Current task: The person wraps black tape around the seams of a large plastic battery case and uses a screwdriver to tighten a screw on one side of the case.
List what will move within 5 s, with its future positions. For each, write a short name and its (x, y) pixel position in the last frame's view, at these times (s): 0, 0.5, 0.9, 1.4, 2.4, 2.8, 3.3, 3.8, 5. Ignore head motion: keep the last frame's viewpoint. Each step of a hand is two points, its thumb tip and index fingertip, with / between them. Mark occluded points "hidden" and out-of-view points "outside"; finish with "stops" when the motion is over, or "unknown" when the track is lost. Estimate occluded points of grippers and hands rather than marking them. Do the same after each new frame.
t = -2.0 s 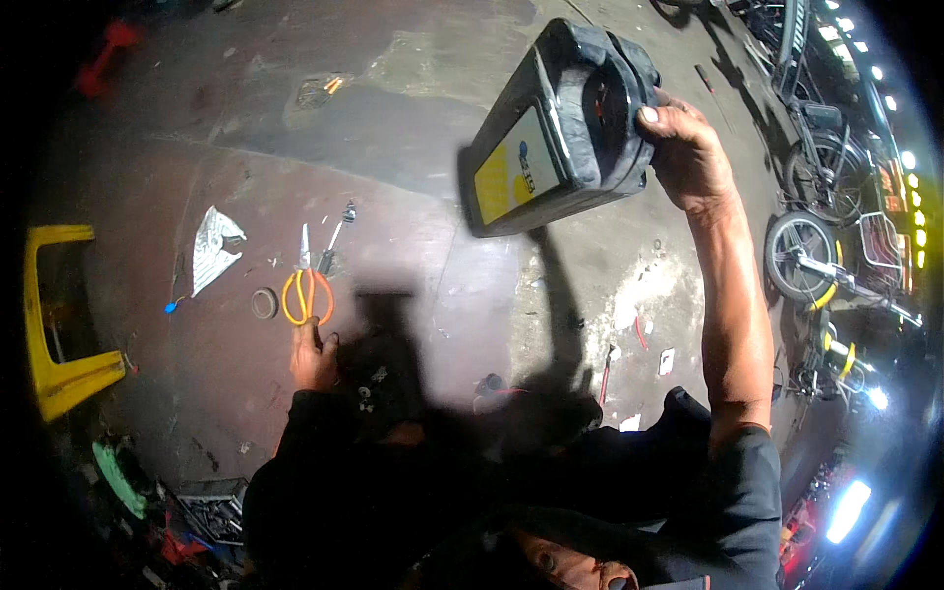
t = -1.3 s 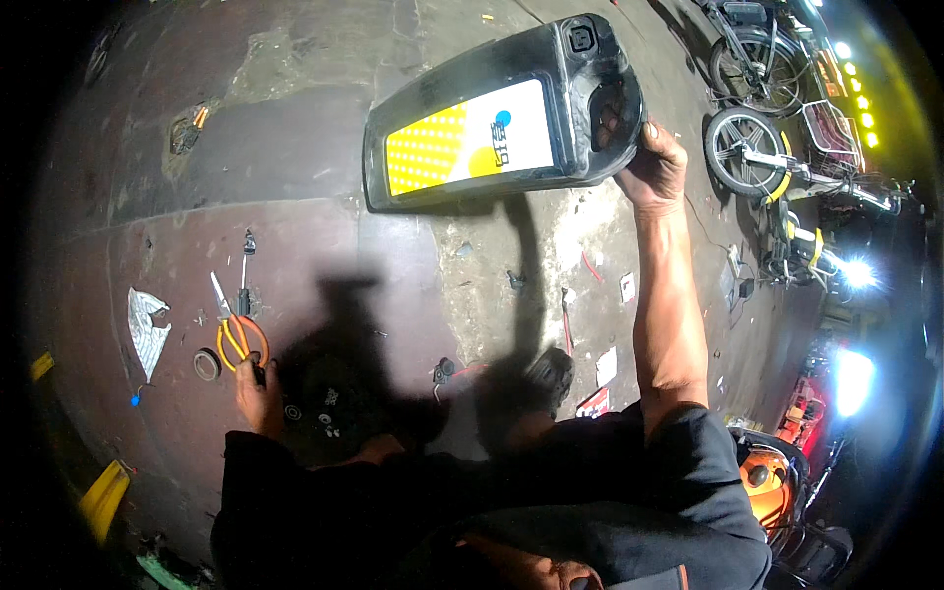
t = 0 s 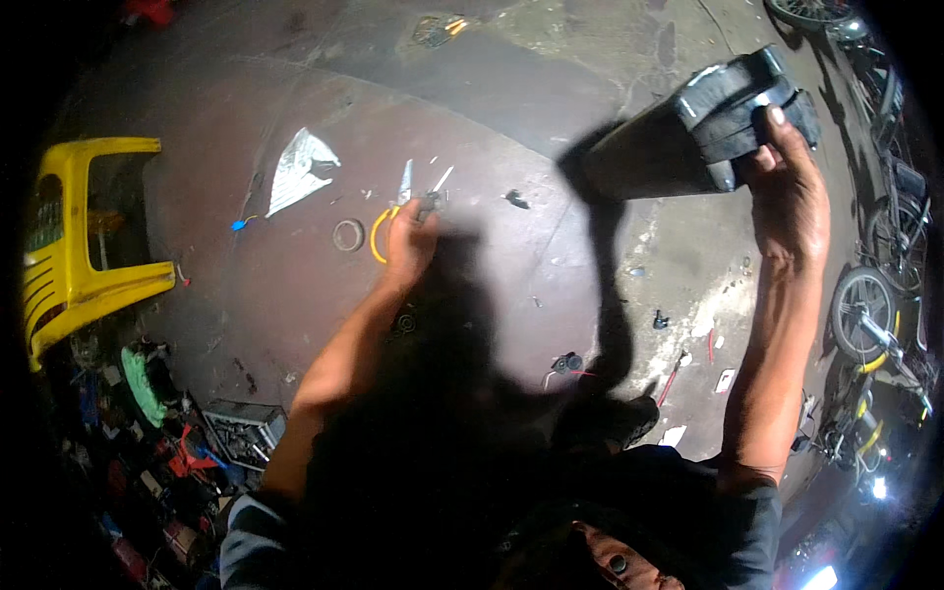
black plastic battery case with yellow label: (696, 133) (689, 131) (683, 129) (681, 135) (687, 127) (692, 130) (682, 124) (690, 120) (670, 140)
left hand: (439, 209)/(435, 201) (444, 233)/(436, 226) (430, 218)/(422, 211) (430, 203)/(423, 196) (438, 190)/(431, 194) (466, 158)/(460, 152) (478, 148)/(473, 145) (488, 171)/(477, 157) (498, 147)/(494, 135)
right hand: (778, 110)/(766, 111) (780, 109)/(760, 104) (781, 110)/(763, 106) (787, 115)/(767, 107) (782, 107)/(763, 103) (781, 99)/(758, 100) (780, 101)/(752, 96) (783, 103)/(751, 98) (723, 85)/(698, 117)

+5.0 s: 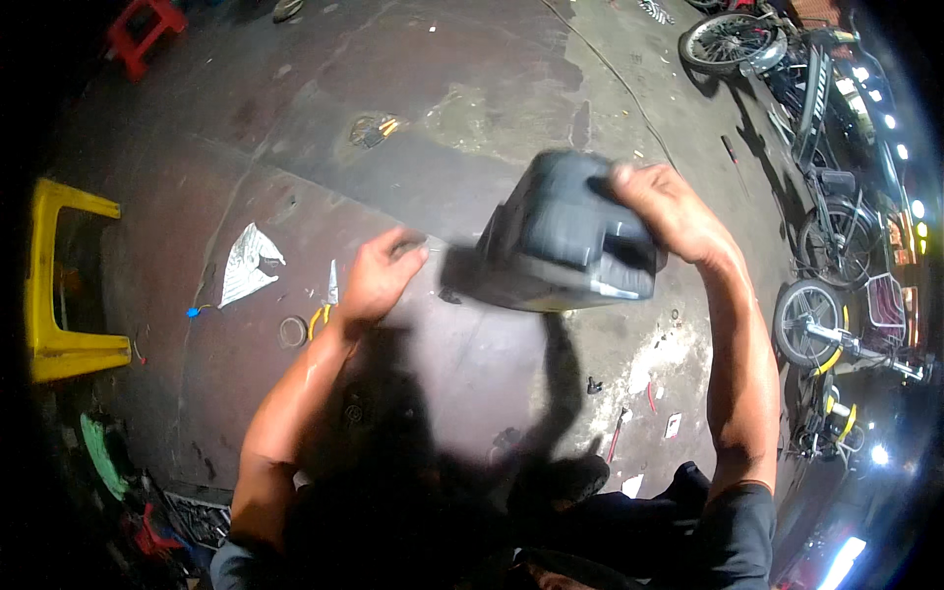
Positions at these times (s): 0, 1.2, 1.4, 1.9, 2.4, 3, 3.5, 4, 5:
black plastic battery case with yellow label: (566, 236) (595, 283) (592, 283) (600, 289) (601, 292) (565, 285) (431, 286) (478, 292) (503, 289)
left hand: (424, 252)/(422, 239) (567, 376)/(562, 301) (563, 373)/(565, 280) (578, 381)/(598, 263) (576, 379)/(599, 291) (542, 367)/(550, 265) (426, 353)/(385, 255) (462, 360)/(456, 236) (475, 300)/(462, 239)
right hand: (607, 182)/(595, 207) (668, 275)/(649, 257) (657, 285)/(630, 249) (638, 281)/(613, 260) (638, 287)/(618, 264) (593, 271)/(578, 251) (417, 253)/(446, 232) (475, 268)/(489, 243) (531, 272)/(528, 249)

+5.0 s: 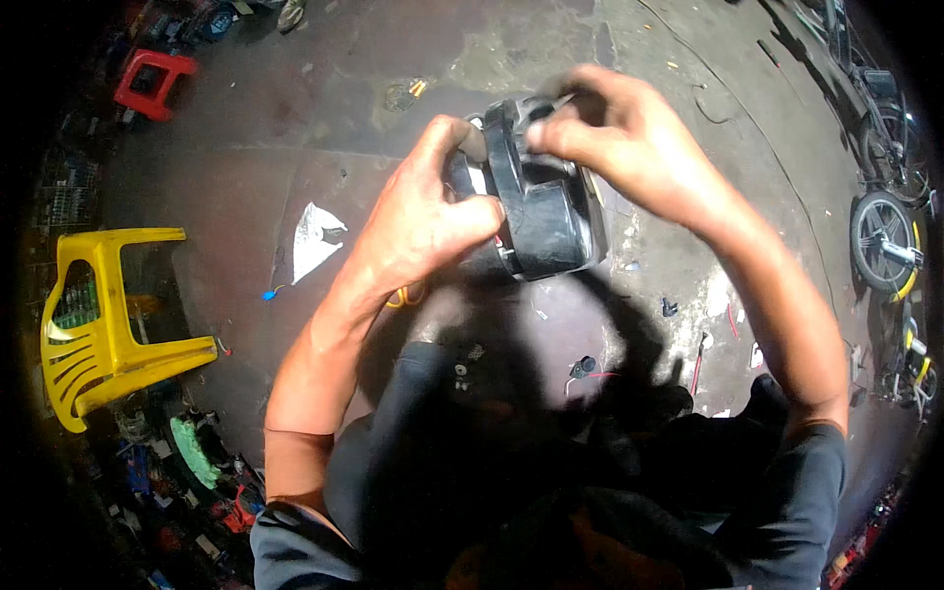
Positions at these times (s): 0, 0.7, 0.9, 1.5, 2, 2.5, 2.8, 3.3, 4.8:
black plastic battery case with yellow label: (528, 192) (465, 220) (462, 224) (493, 214) (488, 211) (499, 214) (499, 212) (480, 246) (480, 246)
left hand: (494, 200)/(476, 150) (347, 244)/(346, 205) (344, 248)/(341, 213) (394, 272)/(411, 254) (411, 282)/(427, 268) (415, 291)/(429, 274) (408, 318)/(419, 310) (374, 514)/(366, 491) outside
right hand: (535, 158)/(541, 146) (588, 220)/(597, 226) (589, 203)/(593, 211) (596, 125)/(610, 130) (580, 112)/(594, 106) (603, 131)/(606, 131) (618, 130)/(620, 135) (678, 470)/(668, 458) outside

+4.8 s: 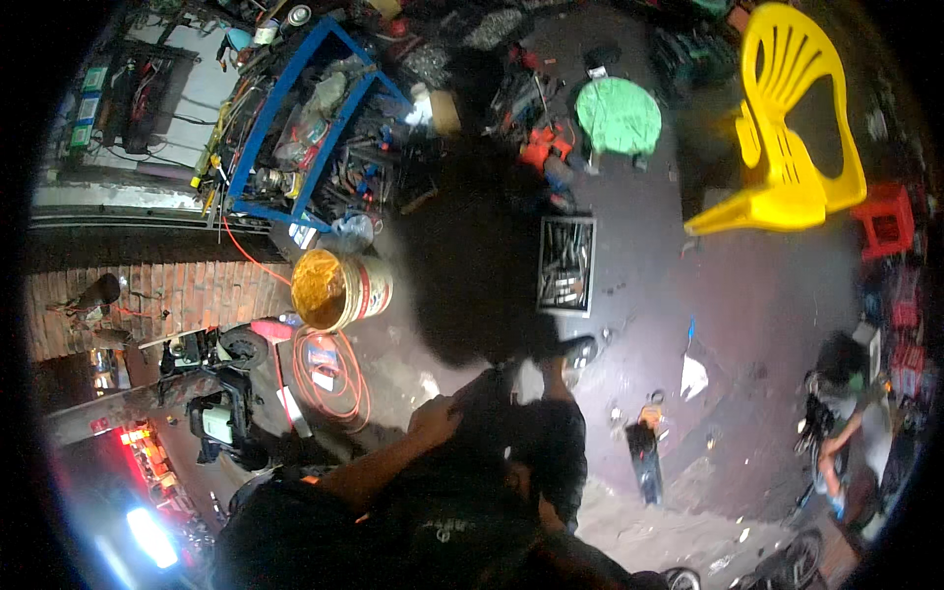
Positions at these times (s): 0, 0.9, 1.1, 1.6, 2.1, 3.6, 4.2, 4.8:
long red-handled screwdriver: hidden hidden hidden hidden hidden (479, 171) (505, 291) (523, 344)
left hand: (458, 414)/(454, 401) (426, 277)/(421, 275) (422, 280)/(417, 276) (443, 278)/(446, 274) (429, 227)/(432, 219) (484, 118)/(488, 120) (577, 272)/(584, 273) (590, 349)/(602, 347)
right hand: (511, 473)/(504, 466) (418, 362)/(421, 356) (404, 358)/(410, 351) (415, 366)/(419, 365) (477, 215)/(483, 219) (475, 222)/(480, 220) (465, 302)/(473, 308) (484, 341)/(492, 344)

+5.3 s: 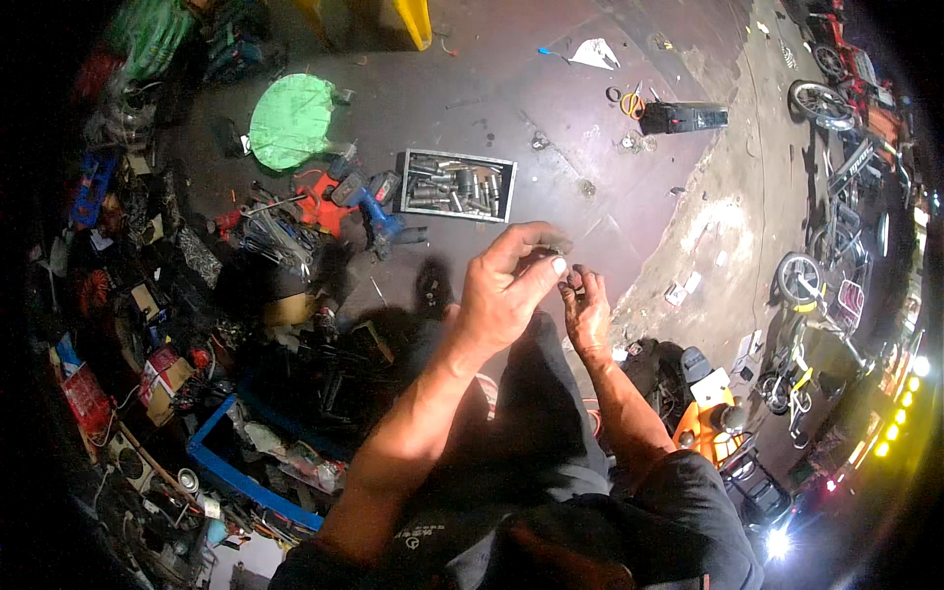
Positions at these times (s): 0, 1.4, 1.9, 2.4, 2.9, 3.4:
long red-handled screwdriver: (571, 276) (619, 380) (670, 393) (669, 358) (305, 297) hidden
left hand: (559, 261)/(565, 236) (630, 363)/(628, 360) (704, 392)/(707, 386) (619, 348)/(615, 316) (304, 317)/(307, 312) (442, 318)/(433, 318)
right hand: (570, 285)/(578, 267) (614, 402)/(618, 387) (647, 397)/(656, 391) (683, 370)/(696, 355) (662, 378)/(659, 371) (660, 402)/(657, 401)

